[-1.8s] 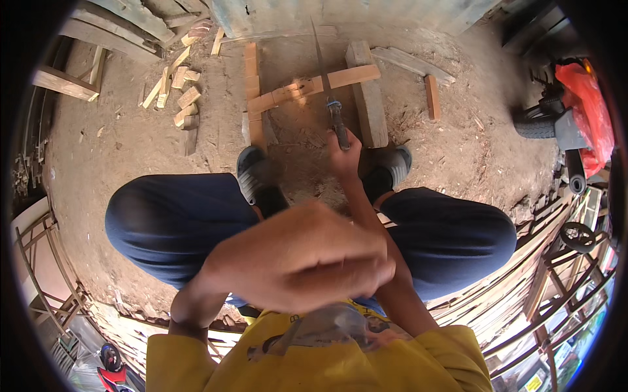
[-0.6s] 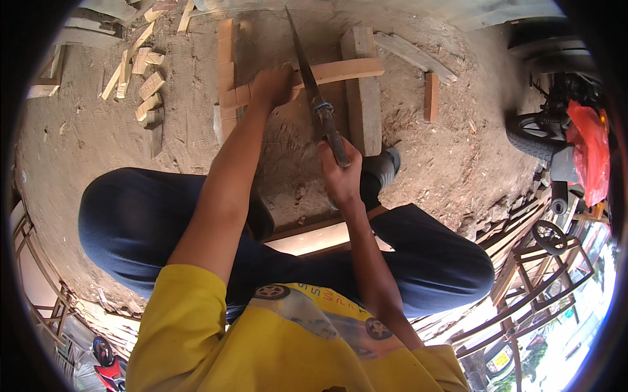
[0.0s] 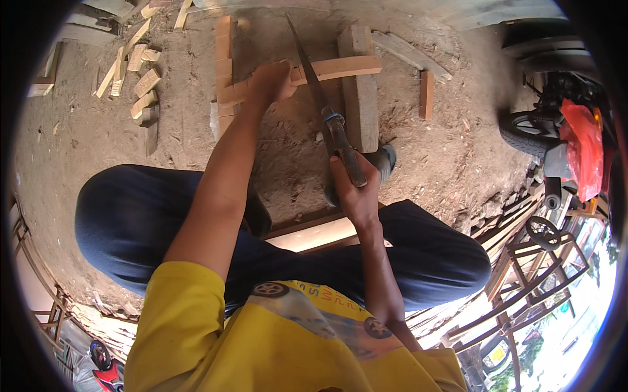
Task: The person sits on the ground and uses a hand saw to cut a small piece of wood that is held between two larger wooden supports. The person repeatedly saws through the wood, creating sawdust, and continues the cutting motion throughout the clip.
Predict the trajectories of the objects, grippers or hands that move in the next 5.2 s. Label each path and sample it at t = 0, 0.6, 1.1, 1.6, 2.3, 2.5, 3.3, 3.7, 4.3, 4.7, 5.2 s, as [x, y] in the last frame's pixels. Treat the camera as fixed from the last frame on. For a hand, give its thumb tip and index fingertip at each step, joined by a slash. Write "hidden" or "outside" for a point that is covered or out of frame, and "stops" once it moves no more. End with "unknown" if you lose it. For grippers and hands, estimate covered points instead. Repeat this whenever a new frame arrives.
hand saw: [325, 108] [322, 124] [319, 113] [312, 108] [316, 124] [318, 132] [320, 131] [316, 125] [333, 156] [334, 168] [328, 140]
right hand: [335, 159]/[335, 165] [331, 178]/[332, 184] [327, 166]/[329, 174] [318, 162]/[321, 169] [321, 186]/[324, 193] [320, 185]/[324, 185] [325, 186]/[328, 194] [320, 180]/[323, 192] [340, 218]/[342, 224] [340, 227]/[342, 233] [333, 197]/[335, 203]

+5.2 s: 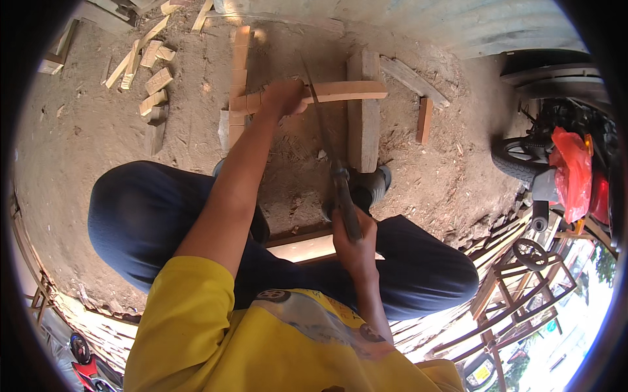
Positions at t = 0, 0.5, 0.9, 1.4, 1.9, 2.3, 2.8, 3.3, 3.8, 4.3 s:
hand saw: [335, 160] [330, 122] [326, 137] [325, 139] [331, 148] [342, 175] [335, 169] [317, 122] [325, 152] [334, 181]
right hand: [335, 212]/[336, 218] [337, 179]/[337, 189] [329, 188]/[331, 190] [336, 194]/[338, 190] [339, 210]/[349, 186] [344, 221]/[346, 213] [340, 220]/[337, 221] [321, 179]/[323, 188] [322, 202]/[324, 210] [331, 223]/[333, 232]

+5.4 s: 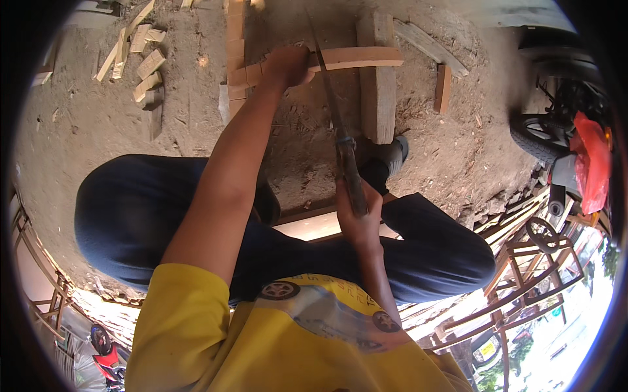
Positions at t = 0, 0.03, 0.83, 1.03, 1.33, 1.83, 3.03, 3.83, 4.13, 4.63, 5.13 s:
hand saw: [339, 128] [344, 141] [339, 111] [339, 121] [343, 140] [330, 119] [347, 155] [349, 144] [334, 99] [341, 127] [332, 133]
left hand: [307, 70]/[300, 57] [308, 71]/[301, 58] [304, 65]/[302, 53] [308, 66]/[301, 54] [304, 65]/[299, 53] [295, 63]/[295, 49] [304, 64]/[298, 50] [307, 66]/[301, 53] [310, 66]/[304, 53] [308, 65]/[304, 55] [305, 65]/[302, 54]
right hand: [335, 168]/[335, 173] [340, 183]/[340, 186] [340, 167]/[341, 177] [335, 166]/[337, 176] [340, 184]/[341, 195] [321, 167]/[323, 166] [344, 195]/[344, 201] [345, 189]/[345, 194] [336, 153]/[339, 163] [336, 175]/[338, 182] [330, 177]/[332, 187]

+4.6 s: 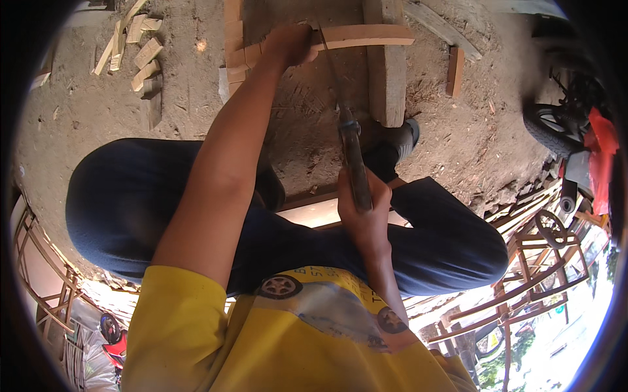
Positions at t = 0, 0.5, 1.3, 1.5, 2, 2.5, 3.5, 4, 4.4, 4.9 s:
hand saw: [344, 112] [334, 118] [347, 136] [327, 51] [417, 118] [375, 121] [350, 120] [347, 114] [345, 108] [346, 95]
left hand: [310, 49]/[305, 38] [306, 48]/[303, 38] [305, 48]/[299, 34] [307, 47]/[301, 34] [307, 42]/[301, 22] [310, 48]/[301, 33] [306, 54]/[305, 30] [306, 54]/[299, 42] stops
right hand: [339, 163]/[342, 171] [333, 166]/[335, 177] [344, 178]/[348, 185] [328, 105]/[334, 111] [396, 177]/[397, 180] [372, 187]/[372, 185] [350, 179]/[354, 187] [354, 173]/[358, 183] [349, 164]/[353, 178] [354, 153]/[357, 163]

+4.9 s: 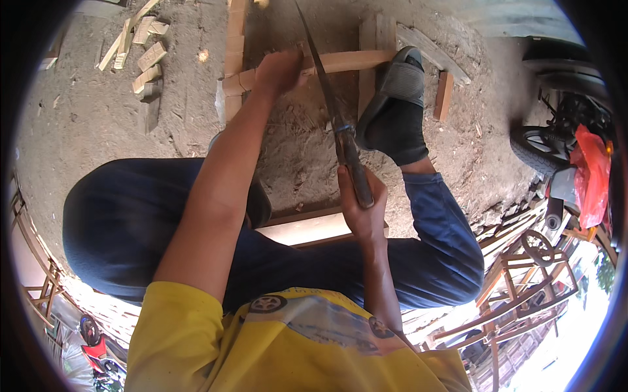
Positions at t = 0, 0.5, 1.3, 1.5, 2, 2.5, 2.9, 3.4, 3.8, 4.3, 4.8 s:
hand saw: [337, 117] [340, 127] [340, 131] [335, 108] [340, 125] [333, 112] [332, 116] [338, 134] [339, 133] [337, 125] [334, 102]
right hand: [341, 172]/[343, 182] [343, 179]/[346, 190] [343, 180]/[345, 188] [341, 165]/[343, 176] [344, 172]/[345, 183] [336, 162]/[336, 171] [334, 165]/[335, 174] [342, 182]/[341, 190] [342, 179]/[343, 189] [340, 170]/[341, 179] [334, 149]/[336, 159]

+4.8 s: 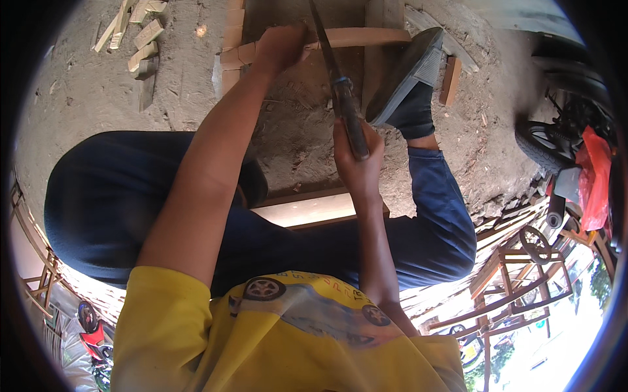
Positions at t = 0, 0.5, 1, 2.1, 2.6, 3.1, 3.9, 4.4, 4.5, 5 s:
hand saw: [337, 76] [329, 61] [334, 78] [340, 95] [337, 67] [338, 89] [341, 108] [353, 139] [338, 104] [334, 78]
right hand: [336, 125]/[337, 135] [329, 112]/[330, 122] [333, 130]/[333, 139] [340, 145]/[340, 155] [334, 124]/[333, 132] [336, 143]/[336, 150] [343, 169]/[344, 177] [348, 192]/[348, 201] [332, 163]/[335, 175] [325, 142]/[329, 157]

